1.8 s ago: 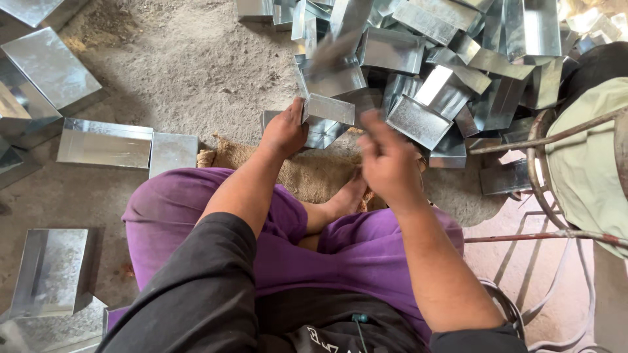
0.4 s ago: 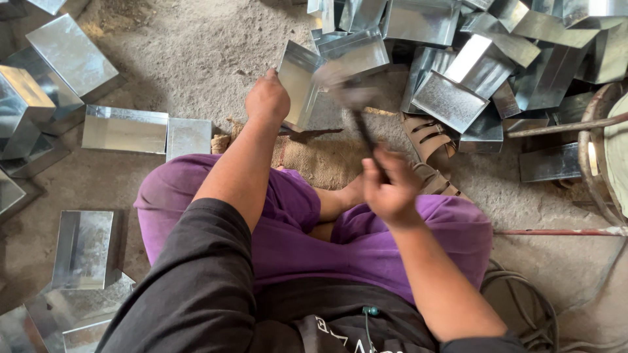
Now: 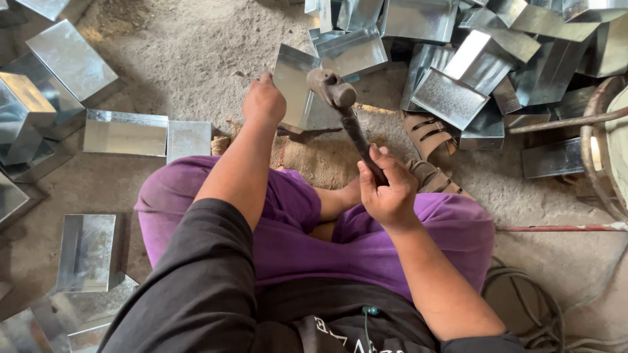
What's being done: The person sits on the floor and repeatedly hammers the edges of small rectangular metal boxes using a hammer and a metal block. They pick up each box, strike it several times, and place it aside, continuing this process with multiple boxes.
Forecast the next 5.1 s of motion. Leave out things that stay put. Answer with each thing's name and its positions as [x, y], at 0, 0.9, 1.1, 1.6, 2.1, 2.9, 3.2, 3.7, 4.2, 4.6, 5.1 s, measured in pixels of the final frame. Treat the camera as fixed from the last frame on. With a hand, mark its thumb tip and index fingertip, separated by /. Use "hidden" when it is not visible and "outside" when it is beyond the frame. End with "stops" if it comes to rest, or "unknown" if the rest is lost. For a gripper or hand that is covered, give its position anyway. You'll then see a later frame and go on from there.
ball-peen hammer: [351, 123] [361, 140] [373, 127] [376, 82] [418, 100] [367, 128] [373, 128] [369, 141] [370, 143] [374, 134] [370, 136]
rectangular sheet-metal box: [295, 88] [319, 94] [315, 98] [331, 103] [297, 102] [294, 105] [295, 105] [298, 106] [295, 108] stops
left hand: [269, 88]/[268, 78] [308, 81]/[315, 68] [302, 78]/[297, 73] [306, 96]/[312, 78] [310, 94]/[312, 88] [304, 98]/[308, 92] [304, 99]/[309, 92] [310, 102]/[300, 78] [310, 113]/[301, 78] [305, 109]/[300, 77] [314, 116]/[299, 77]
right hand: [359, 164]/[367, 149] [364, 167]/[370, 152] [373, 159]/[380, 145] [378, 130]/[391, 108] [407, 148]/[427, 129] [374, 159]/[383, 144] [373, 161]/[382, 146] [369, 163]/[375, 151] [369, 165]/[376, 152] [375, 167]/[383, 152] [373, 167]/[381, 152]

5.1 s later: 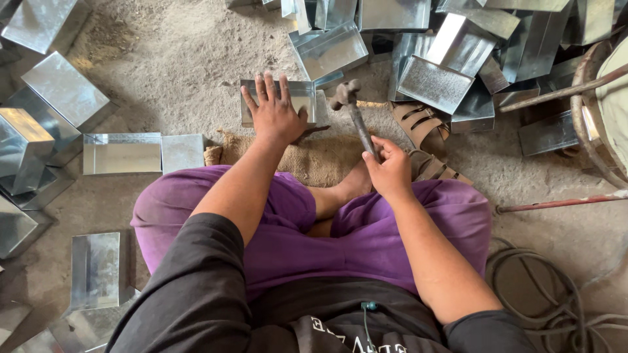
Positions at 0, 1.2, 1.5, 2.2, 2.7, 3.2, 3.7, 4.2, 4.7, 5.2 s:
ball-peen hammer: [358, 122] [344, 123] [345, 125] [340, 136] [336, 143] [336, 163] [351, 155] [353, 159] stops
rectangular sheet-metal box: [279, 104] [277, 108] [277, 109] [368, 148] hidden hidden hidden hidden hidden hidden
left hand: [300, 109]/[281, 73] [288, 143]/[291, 81] [286, 143]/[290, 81] [350, 177]/[385, 105] [437, 103]/[457, 55] [175, 148]/[158, 133] [193, 190]/[173, 176] [194, 188]/[172, 168] [194, 177]/[163, 159] [196, 172]/[165, 150]
right hand: [364, 152]/[371, 136] [360, 152]/[364, 137] [358, 153]/[362, 140] [345, 163]/[349, 136] [347, 171]/[346, 141] [341, 183]/[343, 158] [351, 169]/[352, 164] [344, 165]/[345, 158] [343, 169]/[345, 147] [343, 170]/[344, 144]

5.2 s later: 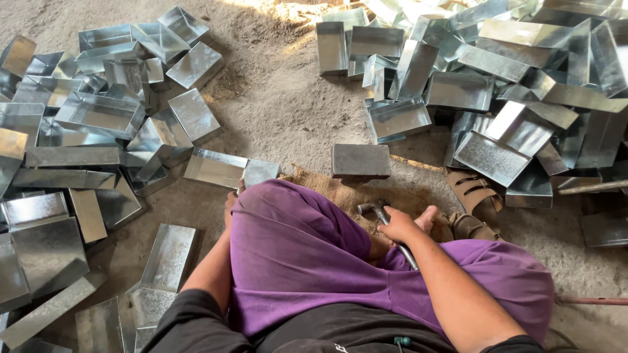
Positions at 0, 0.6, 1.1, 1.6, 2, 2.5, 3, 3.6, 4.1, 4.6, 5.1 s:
ball-peen hammer: [388, 222] [393, 218] [418, 205] [431, 169] [412, 176] [390, 175] [408, 176] [391, 175] [412, 170] [432, 159] [493, 146]
rectangular sheet-metal box: [260, 175] [177, 155] [285, 133] [332, 152] [335, 155] [336, 155] [327, 171] [323, 171] [353, 142] [353, 139] [323, 160]
left hand: [255, 196]/[239, 173] [172, 160]/[182, 152] [275, 126]/[281, 110] [337, 150]/[344, 148] [350, 171]/[343, 141] [335, 185]/[334, 134] [336, 174]/[320, 144] [331, 165]/[310, 145] [346, 172]/[336, 123] [352, 172]/[335, 123] [334, 157]/[320, 140]
right hand: [379, 228]/[385, 206] [382, 224]/[386, 209] [412, 208]/[414, 213] [423, 186]/[437, 177] [409, 192]/[419, 180] [393, 189]/[399, 178] [406, 192]/[416, 179] [391, 190]/[399, 177] [409, 188]/[419, 175] [424, 179]/[437, 173] [465, 176]/[496, 155]

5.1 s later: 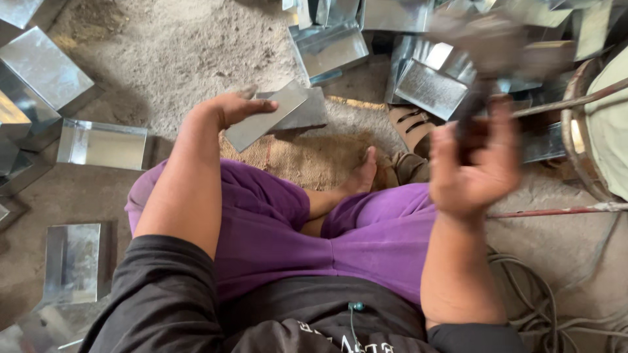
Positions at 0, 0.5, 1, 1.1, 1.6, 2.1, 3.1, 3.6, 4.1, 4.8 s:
ball-peen hammer: [478, 96] [351, 117] [366, 115] [368, 115] [473, 61] [314, 84] [398, 99] [312, 131] [343, 126] [463, 50]
rectangular sheet-metal box: [266, 117] [261, 124] [279, 112] [279, 114] [318, 93] [324, 93] [280, 86] [279, 87] [284, 87] [306, 99]
left hand: [279, 110]/[258, 86] [278, 117]/[252, 86] [279, 96]/[261, 82] [272, 90]/[262, 93] [293, 95]/[289, 73] [297, 100]/[295, 77] [253, 89]/[253, 77] [252, 86]/[250, 72] [294, 103]/[299, 106] [284, 89]/[286, 70]
right hand: [442, 133]/[482, 110] [346, 135]/[356, 113] [361, 136]/[373, 113] [363, 136]/[374, 113] [453, 112]/[481, 87] [329, 113]/[324, 78] [388, 148]/[406, 121] [321, 147]/[321, 126] [345, 147]/[350, 131] [437, 96]/[469, 64]

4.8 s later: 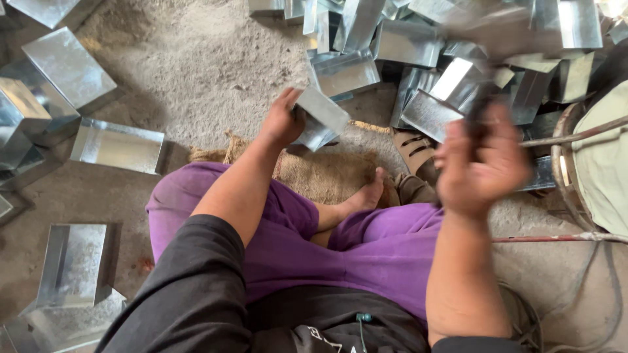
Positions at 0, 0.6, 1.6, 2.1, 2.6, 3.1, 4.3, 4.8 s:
ball-peen hammer: [483, 90] [372, 75] [413, 117] [367, 137] [354, 139] [355, 160] [338, 188] [396, 138]
rectangular sheet-metal box: [319, 119] [326, 115] [290, 118] [283, 122] [282, 121] [285, 119] [283, 132] [278, 121]
left hand: [299, 107]/[303, 90] [302, 112]/[306, 96] [300, 113]/[306, 107] [287, 107]/[289, 99] [300, 119]/[286, 92] [307, 127]/[291, 90] [275, 105]/[276, 112] [298, 154]/[289, 92]
right hand: [457, 127]/[488, 102] [367, 114]/[375, 87] [396, 148]/[408, 134] [362, 156]/[372, 141] [354, 160]/[361, 144] [351, 173]/[355, 161] [339, 194]/[337, 195] [384, 170]/[397, 152]

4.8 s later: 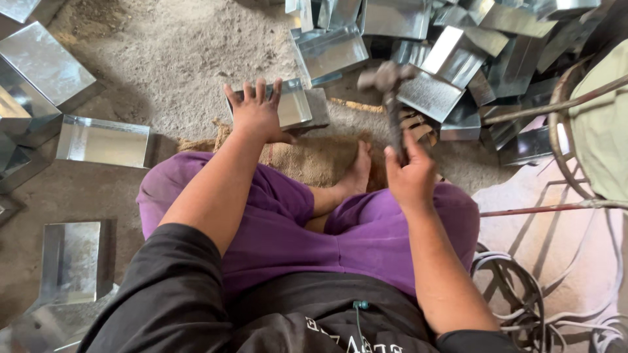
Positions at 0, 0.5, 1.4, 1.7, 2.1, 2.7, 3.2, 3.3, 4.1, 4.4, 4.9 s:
ball-peen hammer: [394, 114] [347, 136] [383, 118] [351, 118] [348, 134] [385, 103] [363, 56] [320, 90] [357, 120] [367, 120] [344, 131]
rectangular sheet-metal box: [271, 108] [278, 112] [263, 127] [264, 123] [277, 117] [307, 93] [319, 95] [319, 95] [282, 106] stops
left hand: [295, 140]/[279, 76] [285, 141]/[283, 82] [275, 114]/[243, 96] [278, 117]/[244, 91] [290, 122]/[258, 77] [284, 96]/[279, 73] [295, 101]/[289, 76] [295, 101]/[290, 76] [287, 100]/[300, 91] [274, 94]/[278, 84] [298, 106]/[279, 75]
right hand: [384, 149]/[396, 128] [358, 159]/[359, 141] [373, 145]/[379, 129] [355, 150]/[360, 131] [354, 159]/[357, 144] [386, 143]/[397, 121] [364, 110]/[376, 92] [340, 115]/[343, 90] [364, 146]/[373, 131] [366, 150]/[374, 137] [355, 155]/[361, 140]

